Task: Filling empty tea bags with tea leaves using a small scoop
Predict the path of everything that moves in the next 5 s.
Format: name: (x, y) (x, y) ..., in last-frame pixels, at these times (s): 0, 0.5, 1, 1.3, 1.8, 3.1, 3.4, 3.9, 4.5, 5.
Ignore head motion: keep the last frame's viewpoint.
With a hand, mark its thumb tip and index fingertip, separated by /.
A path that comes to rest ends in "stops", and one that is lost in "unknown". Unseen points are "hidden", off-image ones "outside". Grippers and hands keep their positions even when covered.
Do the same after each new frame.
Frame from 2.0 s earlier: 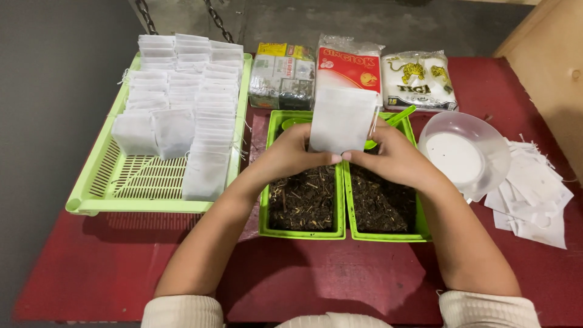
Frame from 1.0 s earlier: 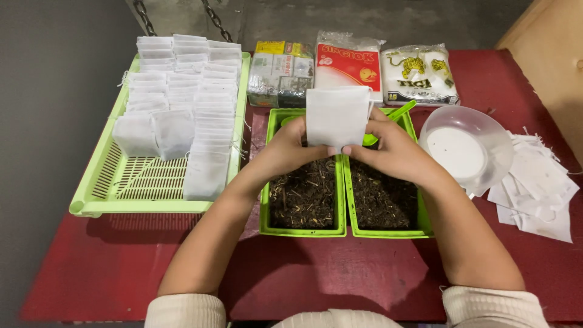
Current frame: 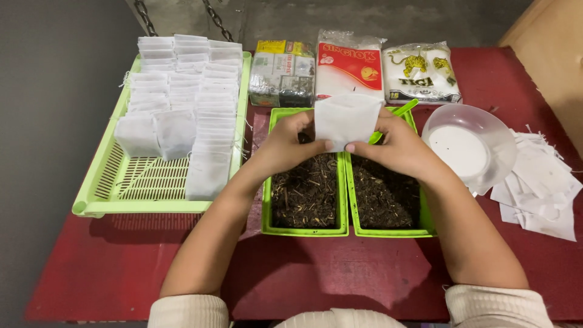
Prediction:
white drawstring tea bag: (344, 122) (342, 129) (353, 133) (353, 133) (352, 131) (345, 128) (337, 142) (329, 145) (336, 157) (333, 159)
left hand: (332, 145)/(331, 120) (336, 146)/(336, 134) (335, 148)/(336, 128) (336, 150)/(336, 129) (329, 148)/(333, 123) (335, 155)/(338, 124) (335, 148)/(336, 130) (330, 137)/(328, 135) (333, 147)/(339, 119) (327, 158)/(330, 146)
right hand: (348, 149)/(347, 133) (344, 152)/(340, 136) (349, 148)/(347, 124) (349, 149)/(348, 121) (358, 135)/(358, 126) (358, 134)/(357, 125) (360, 139)/(359, 129) (358, 155)/(357, 141) (357, 162)/(357, 155) (355, 159)/(353, 156)

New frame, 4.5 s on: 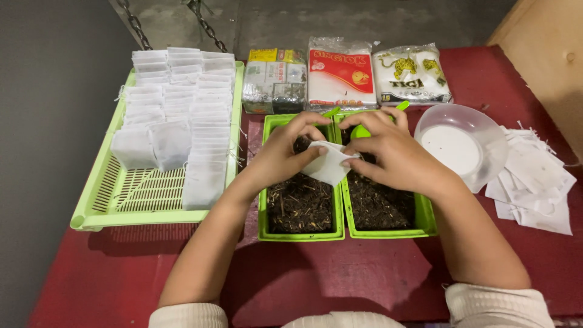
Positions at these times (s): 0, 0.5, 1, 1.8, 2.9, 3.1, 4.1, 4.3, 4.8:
green plastic scoop: (368, 128) (368, 128) (368, 128) (377, 131) (392, 127) (393, 128) (384, 129) (385, 131) (391, 120)
left hand: (325, 152)/(330, 125) (321, 164)/(323, 151) (314, 158)/(320, 159) (312, 150)/(313, 146) stops
right hand: (350, 166)/(349, 160) (347, 164)/(346, 161) (406, 117)/(386, 108) (392, 123)/(397, 121) (404, 115)/(413, 112) (405, 116)/(419, 120) (397, 110)/(406, 117) (402, 112)/(407, 109) (414, 99)/(414, 104)

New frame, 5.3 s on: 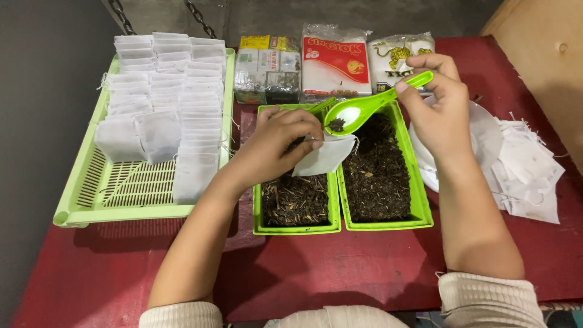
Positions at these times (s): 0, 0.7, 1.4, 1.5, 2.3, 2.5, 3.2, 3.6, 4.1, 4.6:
white drawstring tea bag: (323, 155) (318, 140) (324, 142) (324, 146) (333, 137) (331, 131) (330, 139) (310, 123) (322, 130) (331, 143)
green plastic scoop: (367, 107) (378, 85) (371, 112) stops
left hand: (317, 144)/(317, 149) (311, 129)/(310, 130) (310, 129)/(315, 125) (315, 130)/(319, 123) (331, 162)/(326, 146) (327, 162)/(324, 153) (326, 170)/(323, 145) (315, 153)/(307, 129) (321, 159)/(314, 135) (328, 172)/(326, 158)
right hand: (401, 83)/(400, 84) (418, 84)/(416, 82) (358, 149)/(355, 112) (337, 159)/(339, 131) (340, 167)/(331, 155) (339, 164)/(334, 152) (335, 167)/(329, 159) (338, 144)/(337, 146) (336, 164)/(329, 138) (340, 174)/(330, 152)

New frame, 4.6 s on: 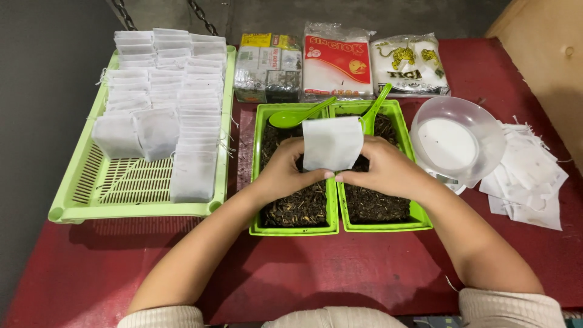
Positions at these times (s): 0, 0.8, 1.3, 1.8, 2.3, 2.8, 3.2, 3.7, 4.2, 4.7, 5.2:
white drawstring tea bag: (332, 143) (342, 148) (342, 140) (337, 134) (338, 136) (449, 106) (452, 129) (450, 137) stops
left hand: (329, 173)/(327, 158) (331, 174)/(330, 168) (328, 170)/(328, 154) (327, 160)/(321, 130) (328, 167)/(316, 125) (321, 158)/(315, 132) (322, 159)/(318, 136) (323, 160)/(320, 138) (323, 161)/(322, 138) (324, 162)/(324, 139) (325, 164)/(326, 142)
right hand: (340, 175)/(331, 153) (341, 172)/(332, 144) (340, 172)/(333, 151) (343, 164)/(339, 151) (347, 163)/(339, 153) (450, 131)/(454, 120) (451, 147)/(468, 161) (514, 116)/(520, 119) (521, 117)/(521, 118) (519, 116)/(517, 118) (474, 126)/(476, 121)

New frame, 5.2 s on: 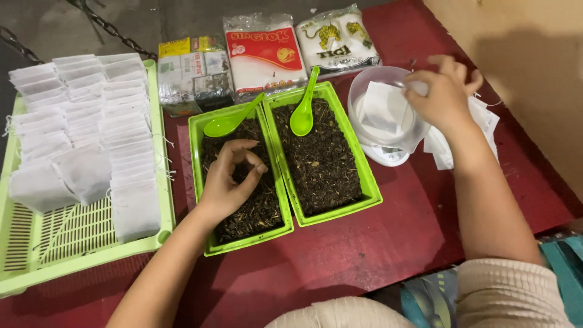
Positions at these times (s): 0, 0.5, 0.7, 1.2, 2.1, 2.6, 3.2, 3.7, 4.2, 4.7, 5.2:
white drawstring tea bag: (384, 108) (381, 109) (375, 99) (263, 159) (124, 186) (128, 210) (128, 216) (127, 213) (129, 203) (128, 212) (131, 212)
left hand: (260, 167)/(254, 145) (259, 169)/(258, 151) (262, 170)/(263, 158) (268, 191)/(243, 125) (113, 205)/(112, 201) (112, 231)/(115, 227) (110, 224)/(105, 207) (114, 230)/(108, 206) (115, 216)/(106, 190) (127, 236)/(100, 209) (129, 234)/(105, 215)
right hand: (403, 91)/(404, 85) (390, 86)/(388, 90) (390, 79)/(391, 82) (273, 139)/(277, 137) (127, 168)/(131, 164) (115, 190)/(123, 186) (139, 203)/(134, 198) (136, 246)/(144, 240) (119, 234)/(146, 217) (126, 247)/(137, 236) (122, 250)/(141, 241)

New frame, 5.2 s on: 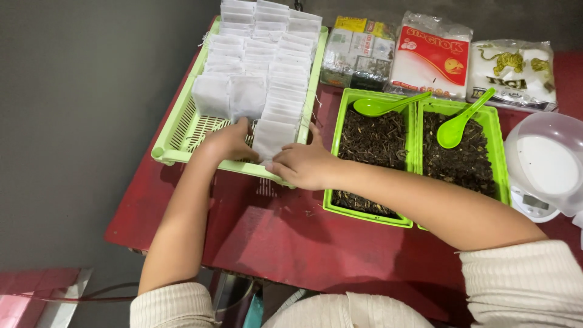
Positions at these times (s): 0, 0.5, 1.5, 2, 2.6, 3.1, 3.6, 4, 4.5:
white drawstring tea bag: (272, 143) (274, 140) (277, 132) (285, 135) stops
white drawstring tea bag: hidden hidden hidden hidden outside outside outside outside (457, 138)
left hand: (261, 160)/(248, 136) (268, 154)/(257, 131) (269, 131)/(254, 104) (368, 143)/(374, 92) (454, 147)/(455, 108) (440, 143)/(444, 99) (438, 150)/(441, 100) (469, 162)/(471, 103) (439, 143)/(437, 141)
right hand: (269, 167)/(272, 169) (270, 178)/(278, 173) (273, 182)/(283, 169) (419, 165)/(414, 148) outside outside outside outside (497, 142)/(498, 103)

